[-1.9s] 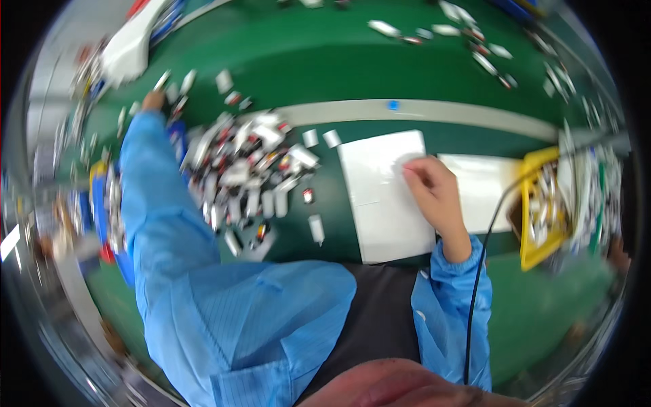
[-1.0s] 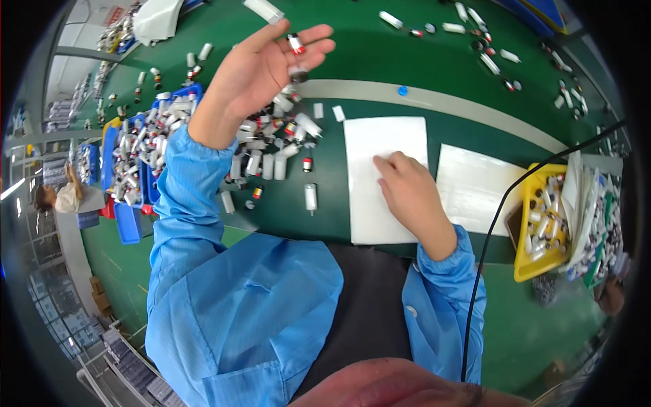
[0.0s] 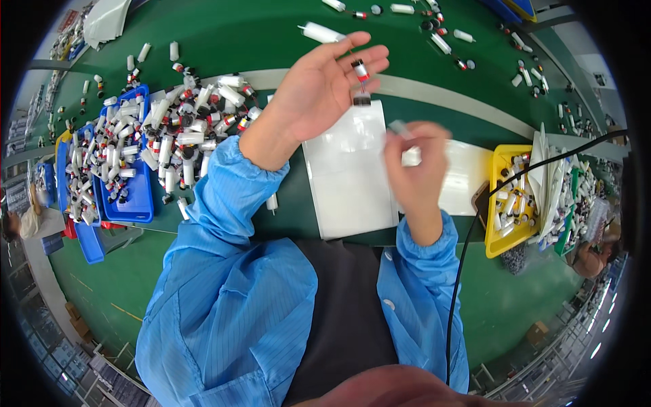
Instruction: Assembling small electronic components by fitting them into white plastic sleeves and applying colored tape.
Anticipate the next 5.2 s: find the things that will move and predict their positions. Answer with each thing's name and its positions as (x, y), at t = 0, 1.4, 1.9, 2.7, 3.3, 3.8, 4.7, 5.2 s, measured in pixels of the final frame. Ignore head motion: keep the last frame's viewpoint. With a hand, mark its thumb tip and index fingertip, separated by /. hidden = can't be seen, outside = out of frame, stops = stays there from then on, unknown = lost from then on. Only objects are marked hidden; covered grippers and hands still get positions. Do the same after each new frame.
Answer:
wired component with white sleeve: (359, 69) (401, 114) (390, 95) (388, 91) (378, 92) (377, 89) (325, 99) hidden
white tape strip: (401, 129) (439, 68) (426, 86) (414, 91) (392, 99) (381, 93) hidden hidden
left hand: (341, 40)/(368, 40) (395, 122)/(415, 96) (387, 97)/(399, 63) (381, 95)/(390, 65) (379, 98)/(391, 67) (382, 96)/(398, 67) (332, 92)/(348, 55) (230, 4)/(221, 6)
right hand: (381, 141)/(408, 127) (418, 91)/(443, 78) (392, 117)/(430, 93) (390, 113)/(416, 104) (404, 103)/(406, 92) (394, 96)/(392, 89) (392, 114)/(383, 105) (377, 150)/(376, 148)

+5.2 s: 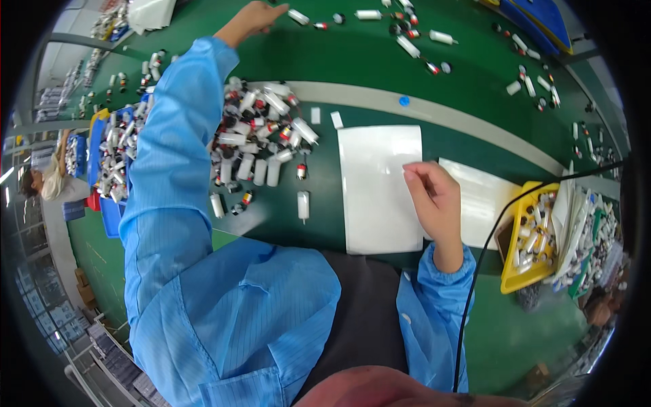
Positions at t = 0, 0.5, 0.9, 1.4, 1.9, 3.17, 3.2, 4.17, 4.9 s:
wired component with white sleeve: hidden hidden (385, 100) (407, 111) (420, 112) (420, 108) (419, 108) (282, 36) hidden
white tape strip: hidden hidden (384, 188) (442, 108) (452, 110) (423, 109) (422, 109) hidden hidden
left hand: (276, 11)/(266, 11) outside (369, 47)/(395, 73) (411, 78)/(435, 88) (417, 111)/(430, 81) (425, 119)/(437, 103) (423, 119)/(437, 100) (274, 41)/(274, 27) (288, 8)/(282, 1)
right hand: (408, 174)/(408, 171) (385, 191)/(381, 176) (386, 188)/(390, 180) (411, 139)/(446, 121) (424, 134)/(455, 123) (437, 115)/(436, 108) (436, 115)/(436, 108) (396, 188)/(390, 171) (393, 191)/(396, 180)

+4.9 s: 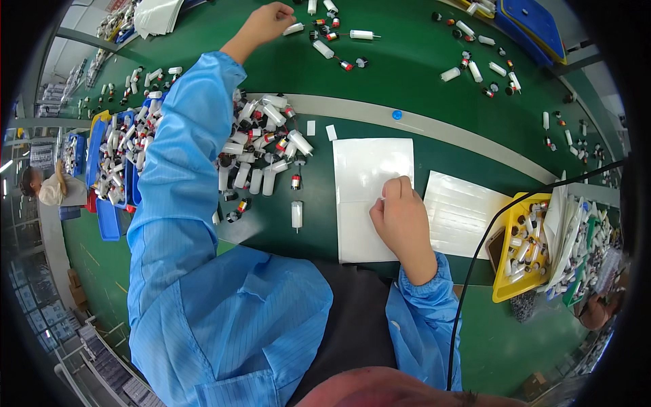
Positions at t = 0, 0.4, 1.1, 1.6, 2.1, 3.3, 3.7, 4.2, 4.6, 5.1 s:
wired component with white sleeve: (296, 28) (308, 16) (391, 134) (424, 138) (430, 131) (428, 137) (431, 140) (223, 45) hidden hidden
white tape strip: hidden hidden (446, 154) (455, 131) (452, 138) (429, 139) (440, 147) hidden hidden hidden
left hand: (297, 21)/(292, 13) (296, 5)/(292, 5) (394, 71)/(425, 89) (423, 125)/(439, 110) (424, 131)/(434, 103) (424, 146)/(444, 121) (433, 149)/(450, 122) (215, 50)/(208, 38) (268, 52)/(259, 42) (282, 13)/(294, 22)
right hand: (388, 202)/(392, 192) (393, 199)/(393, 194) (418, 177)/(440, 164) (420, 155)/(457, 143) (428, 156)/(453, 153) (440, 141)/(437, 140) (443, 141)/(449, 122) (402, 196)/(396, 179) (403, 196)/(402, 183) (410, 196)/(414, 192)

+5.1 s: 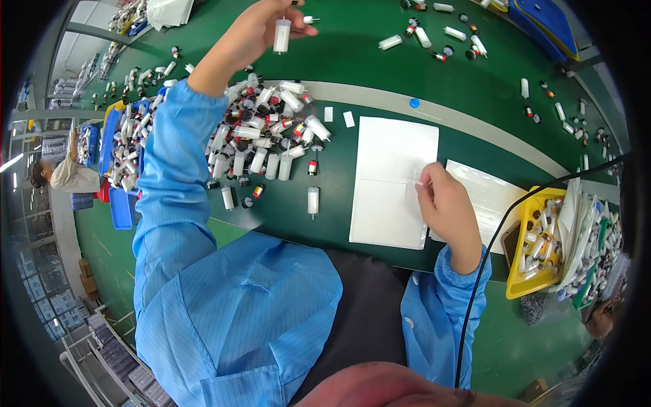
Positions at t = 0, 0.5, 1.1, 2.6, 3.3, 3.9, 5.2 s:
wired component with white sleeve: (282, 33) (413, 155) (454, 137) (436, 122) (433, 123) (269, 27) hidden
white tape strip: (419, 184) (457, 98) (484, 110) (441, 127) (437, 125) hidden hidden
left hand: (290, 3)/(302, 11) (424, 131)/(431, 136) (422, 123)/(432, 137) (429, 122)/(448, 101) (433, 128)/(449, 111) (266, 37)/(263, 22) (415, 68)/(441, 74)
right hand: (425, 184)/(428, 180) (429, 155)/(461, 112) (443, 136)/(479, 122) (457, 132)/(453, 124) (444, 130)/(446, 123) (431, 155)/(438, 156) (420, 185)/(427, 179)

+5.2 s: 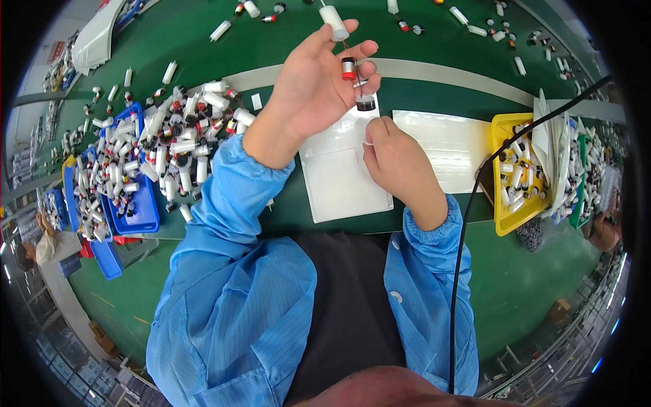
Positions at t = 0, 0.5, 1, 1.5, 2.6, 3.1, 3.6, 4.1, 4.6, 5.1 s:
wired component with white sleeve: (348, 66) (360, 73) (374, 65) (375, 71) (379, 77) (375, 68) (377, 73) (378, 72) (367, 66) (170, 38)
white tape strip: (367, 143) (398, 68) (412, 77) (393, 77) (381, 78) (379, 69) (380, 74) (381, 73) hidden hidden
left hand: (327, 27)/(359, 26) (339, 30)/(378, 36) (372, 70)/(380, 41) (368, 79)/(386, 53) (372, 78)/(389, 61) (373, 71)/(388, 48) (372, 79)/(383, 59) (368, 75)/(384, 57) (376, 70)/(389, 52) (161, 58)/(154, 45)
right hand: (371, 146)/(377, 138) (373, 101)/(405, 82) (388, 98)/(418, 86) (409, 83)/(406, 74) (395, 78)/(400, 67) (385, 90)/(390, 85) (387, 94)/(390, 90) (390, 96)/(398, 92) (394, 93)/(397, 66) (384, 113)/(385, 106)

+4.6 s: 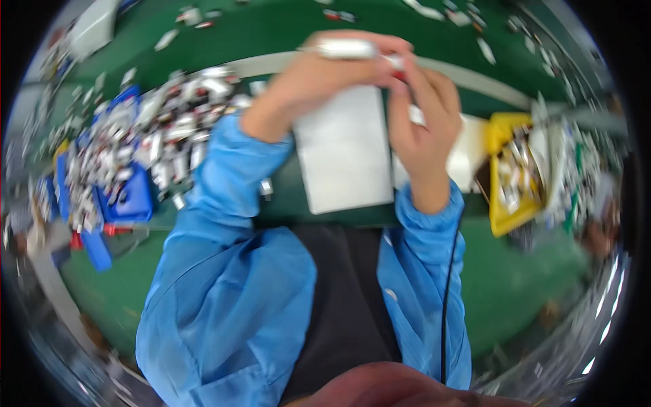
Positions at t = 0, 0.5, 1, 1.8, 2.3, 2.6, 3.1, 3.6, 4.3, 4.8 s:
wired component with white sleeve: (381, 59) (175, 16) hidden hidden hidden hidden hidden hidden hidden hidden
bunch of white-sleeved components: hidden hidden hidden (210, 0) outside (256, 1) (258, 16) outside (504, 134) (430, 278)
left hand: (391, 63)/(404, 47) (164, 36)/(158, 23) (207, 12)/(184, 5) outside outside (271, 2)/outside (226, 45)/outside (337, 12)/outside (495, 169)/(537, 134) (436, 290)/(457, 288)
right hand: (406, 88)/(412, 62) (392, 107)/(393, 101) (391, 127)/(390, 120) (396, 132)/(397, 126) (394, 130)/(395, 123) (386, 121)/(393, 89) outside/(459, 5) outside (546, 146)/(537, 121) (447, 286)/(452, 273)

